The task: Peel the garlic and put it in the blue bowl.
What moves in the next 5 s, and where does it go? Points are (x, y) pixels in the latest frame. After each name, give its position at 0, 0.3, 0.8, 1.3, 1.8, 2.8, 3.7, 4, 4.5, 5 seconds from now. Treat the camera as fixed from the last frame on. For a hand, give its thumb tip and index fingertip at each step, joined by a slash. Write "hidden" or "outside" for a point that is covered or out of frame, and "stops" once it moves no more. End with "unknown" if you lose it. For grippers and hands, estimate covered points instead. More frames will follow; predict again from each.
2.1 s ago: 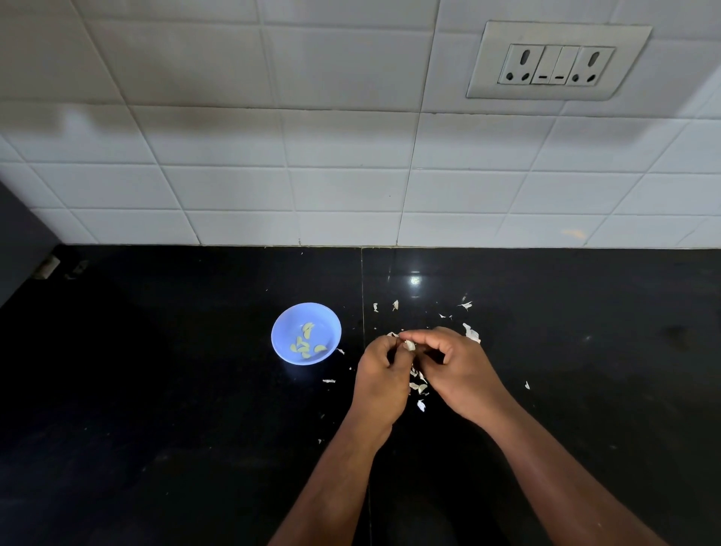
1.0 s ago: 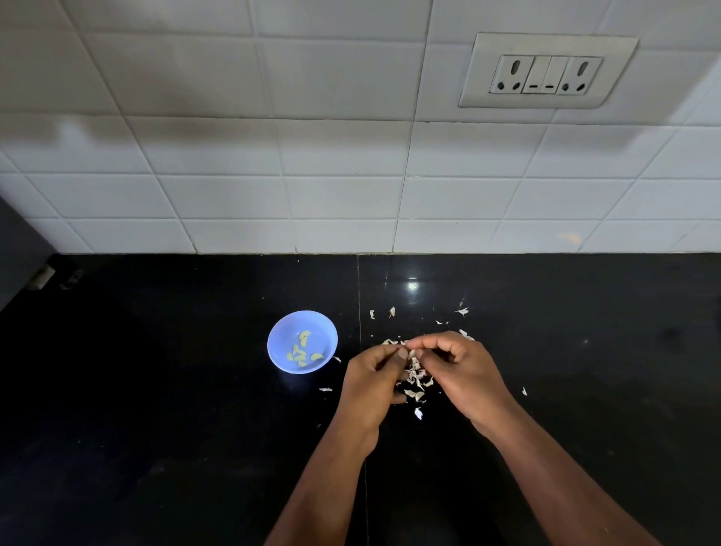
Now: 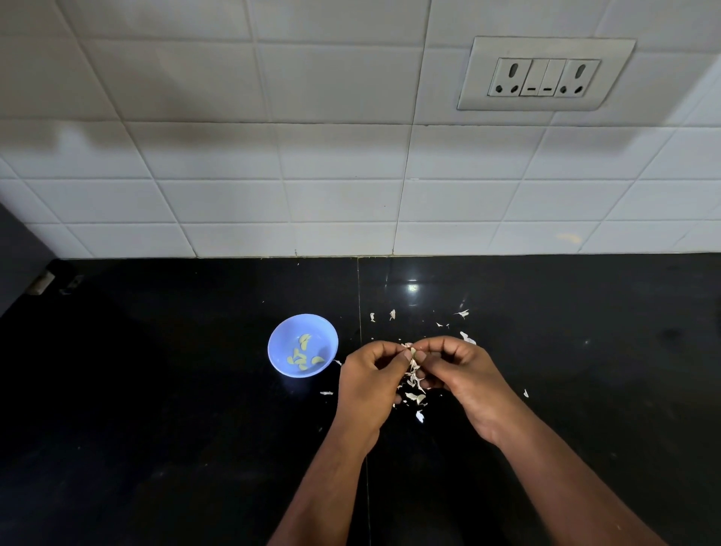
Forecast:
garlic clove: (411, 352) (404, 354) (406, 347) (402, 354) (383, 362) (377, 363) (377, 359) (358, 355) (329, 347) hidden
left hand: (408, 352)/(411, 355) (401, 356)/(405, 359) (387, 365)/(398, 381) (397, 354)/(396, 354) (380, 360)/(382, 368) (373, 354)/(379, 376) (370, 350)/(381, 369) (347, 344)/(343, 371) (320, 345)/(322, 364) (290, 344)/(298, 334)
right hand: (416, 355)/(409, 350) (410, 357)/(401, 351) (413, 350)/(408, 346) (409, 356)/(407, 347) (387, 362)/(383, 353) (386, 368)/(382, 362) (385, 367)/(373, 360) (360, 355)/(351, 348) (337, 351)/(330, 347) (328, 343)/(315, 335)

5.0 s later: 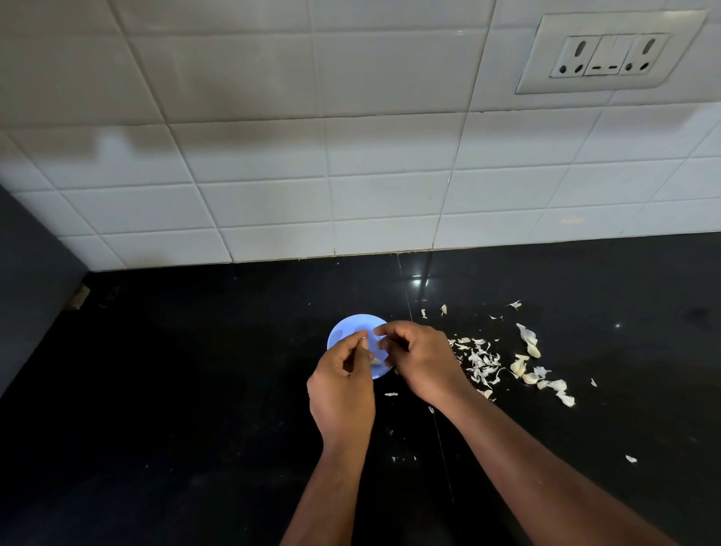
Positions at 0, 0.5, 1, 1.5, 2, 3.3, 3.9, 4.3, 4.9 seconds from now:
garlic clove: (534, 351) (534, 349) (533, 348) (522, 337) (513, 336) (476, 321) (445, 313) (444, 314) (457, 317)
left hand: (360, 347)/(373, 335) (458, 351)/(472, 382) (494, 354)/(503, 362) (523, 337)/(523, 342) (511, 335)/(511, 337) (475, 325)/(480, 322) (444, 317)/(447, 313) (441, 318)/(445, 312) (451, 316)/(462, 323)
right hand: (393, 343)/(378, 335) (522, 329)/(522, 336) (540, 346)/(537, 353) (532, 339)/(518, 341) (513, 336)/(501, 336) (485, 323)/(482, 313) (469, 309)/(464, 308) (477, 299)/(472, 302) (465, 319)/(460, 318)

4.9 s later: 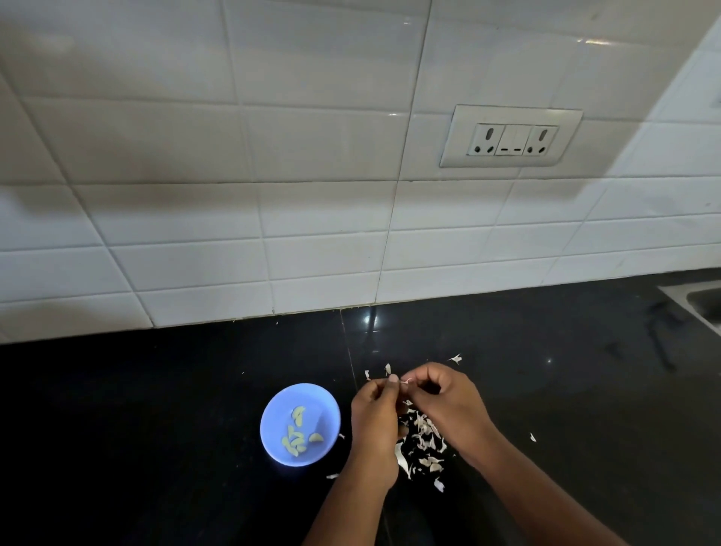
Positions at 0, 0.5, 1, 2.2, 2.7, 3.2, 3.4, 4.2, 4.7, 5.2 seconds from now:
garlic clove: (400, 383) (424, 383) (442, 369) (439, 387) (454, 381) (455, 397) (455, 400) (461, 396) (451, 404) (450, 410)
left hand: (394, 380)/(405, 388) (415, 382)/(430, 385) (436, 369)/(450, 377) (435, 393)/(443, 393) (413, 405)/(428, 409) (449, 403)/(455, 398) (445, 404)/(456, 404) (414, 403)/(432, 419) (449, 406)/(454, 412) (446, 413)/(444, 421)
right hand: (407, 386)/(402, 386) (431, 386)/(425, 379) (448, 372)/(443, 367) (445, 388)/(434, 389) (459, 380)/(451, 379) (461, 396)/(459, 390) (460, 400)/(456, 397) (459, 399)/(458, 401) (459, 409)/(453, 407) (461, 413)/(448, 389)

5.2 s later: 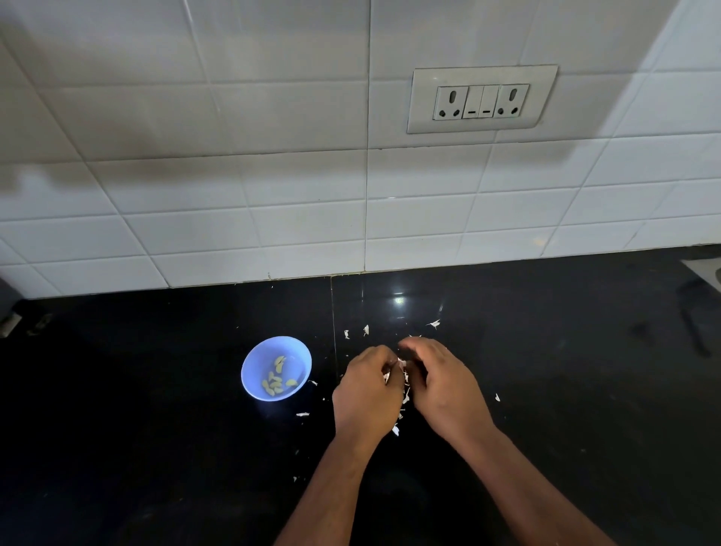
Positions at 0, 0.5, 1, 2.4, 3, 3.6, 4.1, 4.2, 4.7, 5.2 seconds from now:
garlic clove: (401, 361) (401, 353) hidden (393, 350) (345, 358) hidden hidden hidden hidden hidden
garlic clove: hidden hidden hidden hidden (432, 366) (432, 366) (434, 364) (435, 367) (415, 352) (403, 346)
left hand: (397, 364)/(394, 370) (394, 348)/(401, 374) (395, 354)/(408, 365) (392, 353)/(396, 354) (315, 382)/(332, 394) (320, 391)/(339, 391) (377, 371)/(384, 376) (379, 372)/(386, 375) (381, 364)/(389, 365) (362, 342)/(369, 342)
right hand: (411, 364)/(400, 343) (408, 364)/(400, 343) (398, 363)/(395, 333) (401, 351)/(399, 345) (347, 353)/(344, 353) (320, 339)/(310, 341) (437, 362)/(434, 365) (438, 365)/(434, 369) (412, 349)/(411, 350) (406, 347)/(396, 346)

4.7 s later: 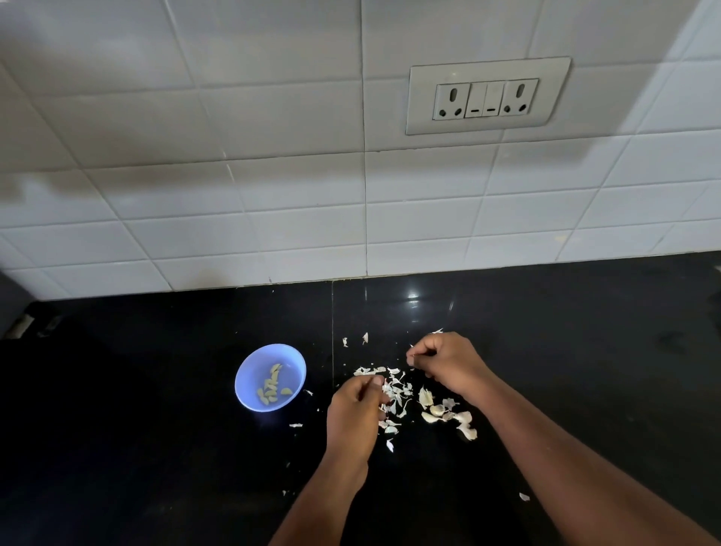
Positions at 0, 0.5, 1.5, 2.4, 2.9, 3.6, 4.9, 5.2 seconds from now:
garlic clove: (412, 365) (399, 359) (371, 347) (377, 352) (378, 366) (379, 373) (384, 358) (382, 364)
left hand: (375, 378)/(384, 378) (358, 353)/(365, 353) (370, 349)/(376, 352) (364, 369)/(373, 378) (368, 367)/(378, 368) (377, 372)/(377, 368) (384, 378)/(370, 395) (374, 369)/(373, 363)
right hand: (410, 361)/(409, 362) (404, 358)/(394, 357) (377, 350)/(376, 348) (379, 359)/(371, 360) (388, 365)/(383, 361) (381, 376)/(380, 373) (393, 364)/(387, 360) (393, 366)/(388, 362)

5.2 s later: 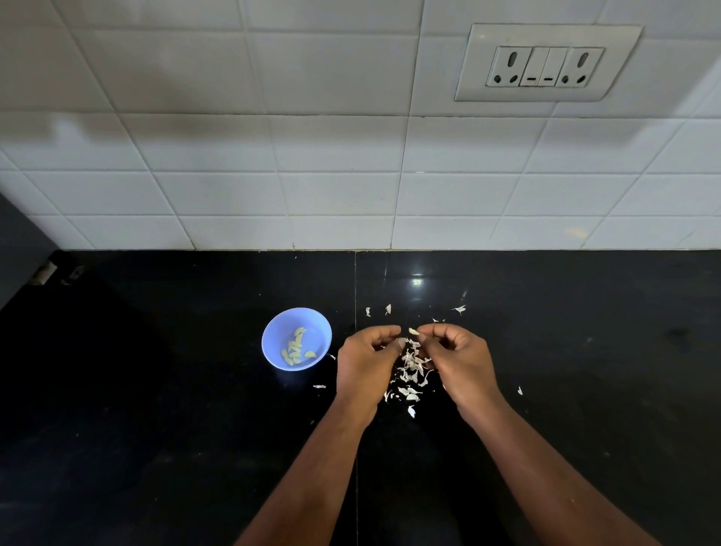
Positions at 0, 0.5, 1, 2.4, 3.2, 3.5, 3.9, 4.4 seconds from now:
garlic clove: (413, 332) (408, 340) (410, 337) (381, 334) hidden hidden hidden hidden
garlic clove: hidden hidden hidden hidden (444, 367) (431, 360) (432, 347) (435, 348)
left hand: (404, 337)/(403, 331) (407, 335)/(406, 341) (405, 333)/(406, 330) (377, 325)/(375, 323) (341, 328)/(358, 316) (425, 357)/(426, 353) (430, 344)/(432, 350) (410, 363)/(417, 379)
right hand: (423, 335)/(418, 332) (419, 341)/(412, 338) (415, 339)/(411, 342) (418, 339)/(418, 344) (442, 370)/(443, 368) (431, 356)/(435, 361) (434, 353)/(433, 346) (438, 353)/(438, 329)

